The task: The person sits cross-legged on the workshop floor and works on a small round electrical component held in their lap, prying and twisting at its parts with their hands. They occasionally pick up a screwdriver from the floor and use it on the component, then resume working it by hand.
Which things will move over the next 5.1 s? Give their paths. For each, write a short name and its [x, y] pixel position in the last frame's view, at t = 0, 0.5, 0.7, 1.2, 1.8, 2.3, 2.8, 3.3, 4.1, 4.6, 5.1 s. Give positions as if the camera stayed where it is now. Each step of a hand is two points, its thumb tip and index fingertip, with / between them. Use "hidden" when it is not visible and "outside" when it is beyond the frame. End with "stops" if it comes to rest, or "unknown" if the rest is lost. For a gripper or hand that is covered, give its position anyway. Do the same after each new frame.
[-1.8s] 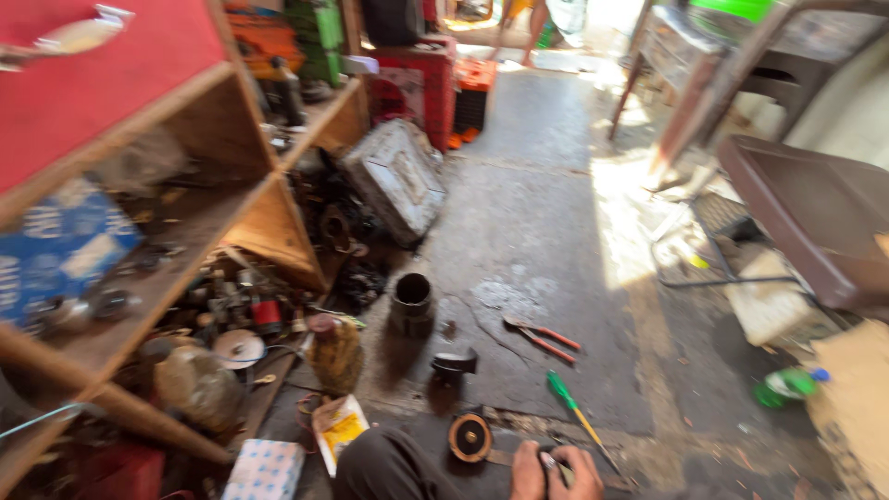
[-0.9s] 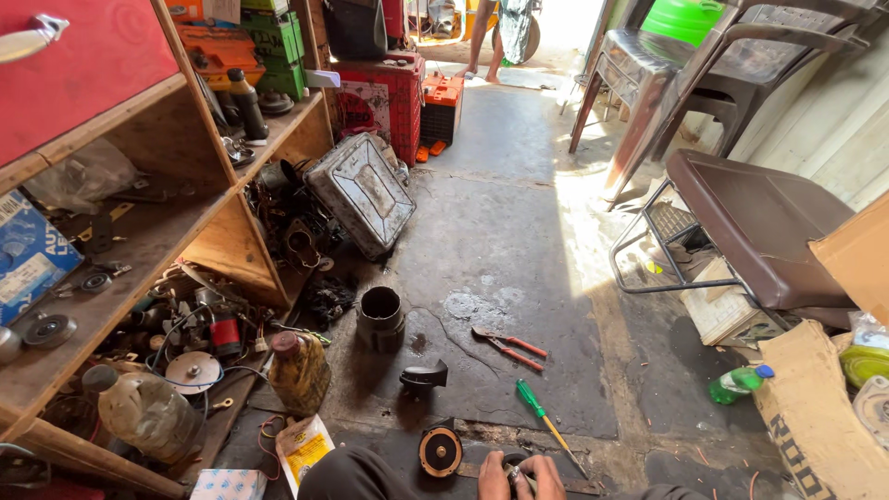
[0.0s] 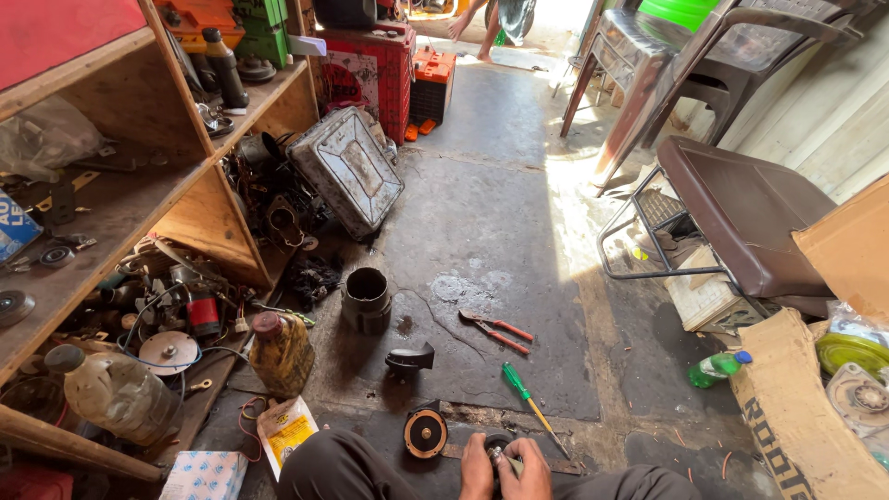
small folded sandpaper strip: [511, 462] [519, 463] [513, 462] [512, 457] [511, 462] [510, 459] [508, 462] [509, 465] [509, 469] [569, 443] [539, 452]
left hand: [482, 416]/[494, 421] [487, 415]/[496, 423] [479, 417]/[494, 423] [480, 406]/[493, 410] [483, 407]/[496, 411] [478, 418]/[491, 421] [476, 429]/[492, 438] [474, 430]/[492, 437] [476, 434]/[492, 442] [472, 422]/[494, 429] [477, 423]/[497, 432]
right hand: [498, 448]/[507, 447] [503, 445]/[514, 445] [494, 446]/[505, 446] [493, 439]/[506, 443] [488, 444]/[503, 446] [495, 442]/[506, 447] [496, 451]/[508, 454] [494, 454]/[506, 458] [498, 459]/[509, 461] [563, 441]/[567, 435] [539, 448]/[541, 433]

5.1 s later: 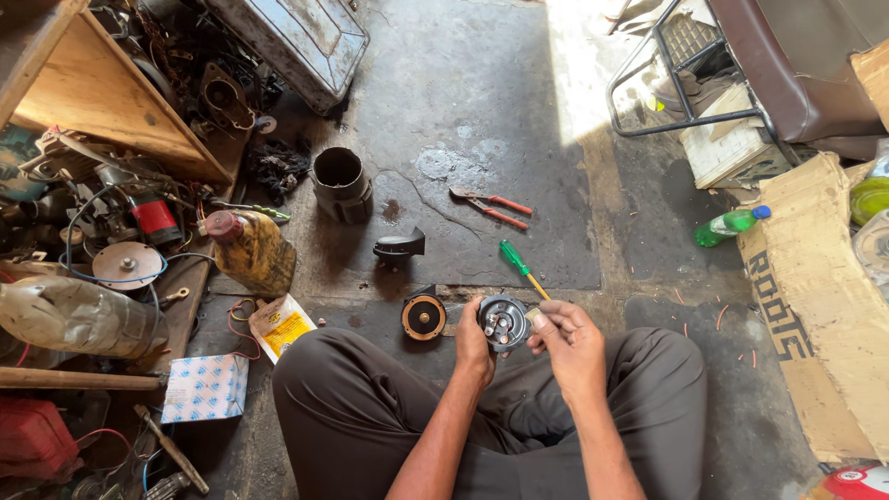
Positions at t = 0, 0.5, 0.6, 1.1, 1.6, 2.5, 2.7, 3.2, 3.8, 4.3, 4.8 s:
small folded sandpaper strip: [539, 321] [532, 325] [531, 326] [526, 329] [521, 330] [520, 332] [523, 332] [523, 333] [520, 334] [520, 338] [522, 322]
left hand: [476, 298]/[497, 305] [486, 301]/[496, 297] [488, 299]/[503, 300] [487, 292]/[490, 284] [483, 295]/[493, 288] [480, 299]/[496, 296] [487, 297]/[502, 300] [486, 296]/[500, 297] [489, 300]/[502, 307] stops
right hand: [539, 318]/[542, 303] [516, 325]/[521, 315] [513, 325]/[518, 315] [513, 325]/[517, 316] [506, 322]/[512, 315] [508, 325]/[512, 317] [510, 324]/[518, 319] [512, 326]/[516, 316] [510, 326]/[513, 320] [510, 333]/[512, 324] [524, 319]/[531, 317]

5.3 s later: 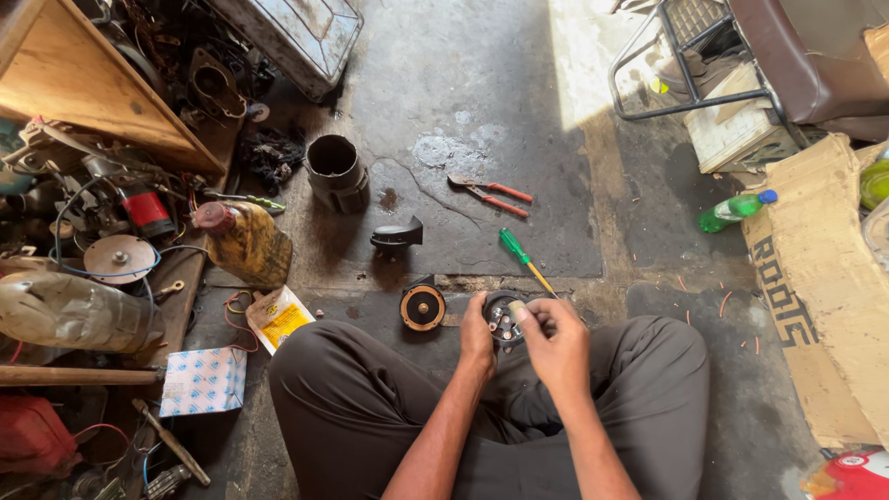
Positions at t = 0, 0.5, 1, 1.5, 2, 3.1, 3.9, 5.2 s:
small folded sandpaper strip: [518, 310] [507, 317] [508, 323] stops
left hand: [479, 294]/[498, 297] [485, 299]/[500, 301] [486, 304]/[501, 306] [484, 304]/[498, 309] [487, 305]/[500, 307] [485, 308]/[496, 316] [484, 308]/[497, 314] [479, 301]/[495, 302]
right hand: [521, 311]/[528, 308] [511, 320]/[518, 309] stops

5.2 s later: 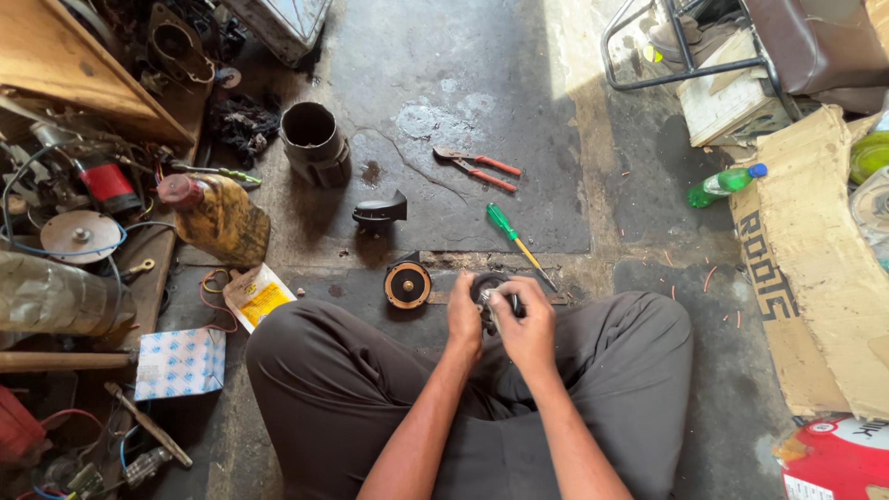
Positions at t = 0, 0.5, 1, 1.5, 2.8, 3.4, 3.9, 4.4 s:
small folded sandpaper strip: [490, 300] [500, 316] [494, 317] [494, 299] stops

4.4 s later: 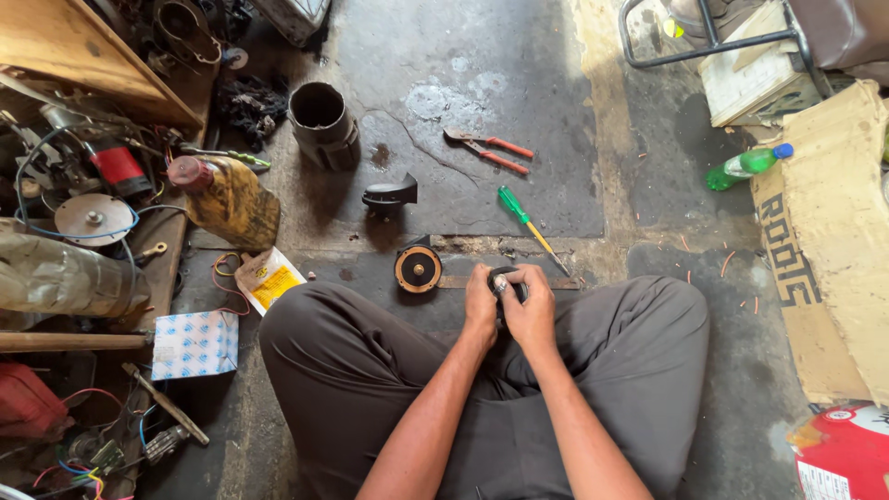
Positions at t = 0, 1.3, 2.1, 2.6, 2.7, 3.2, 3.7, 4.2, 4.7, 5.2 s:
left hand: [483, 265]/[496, 275] [485, 269]/[497, 279] [483, 262]/[496, 271] [475, 242]/[493, 247] [482, 239]/[490, 239] [485, 243]/[496, 245] [481, 257]/[497, 262] [483, 265]/[495, 276] [477, 269]/[490, 279] [476, 268]/[491, 276]

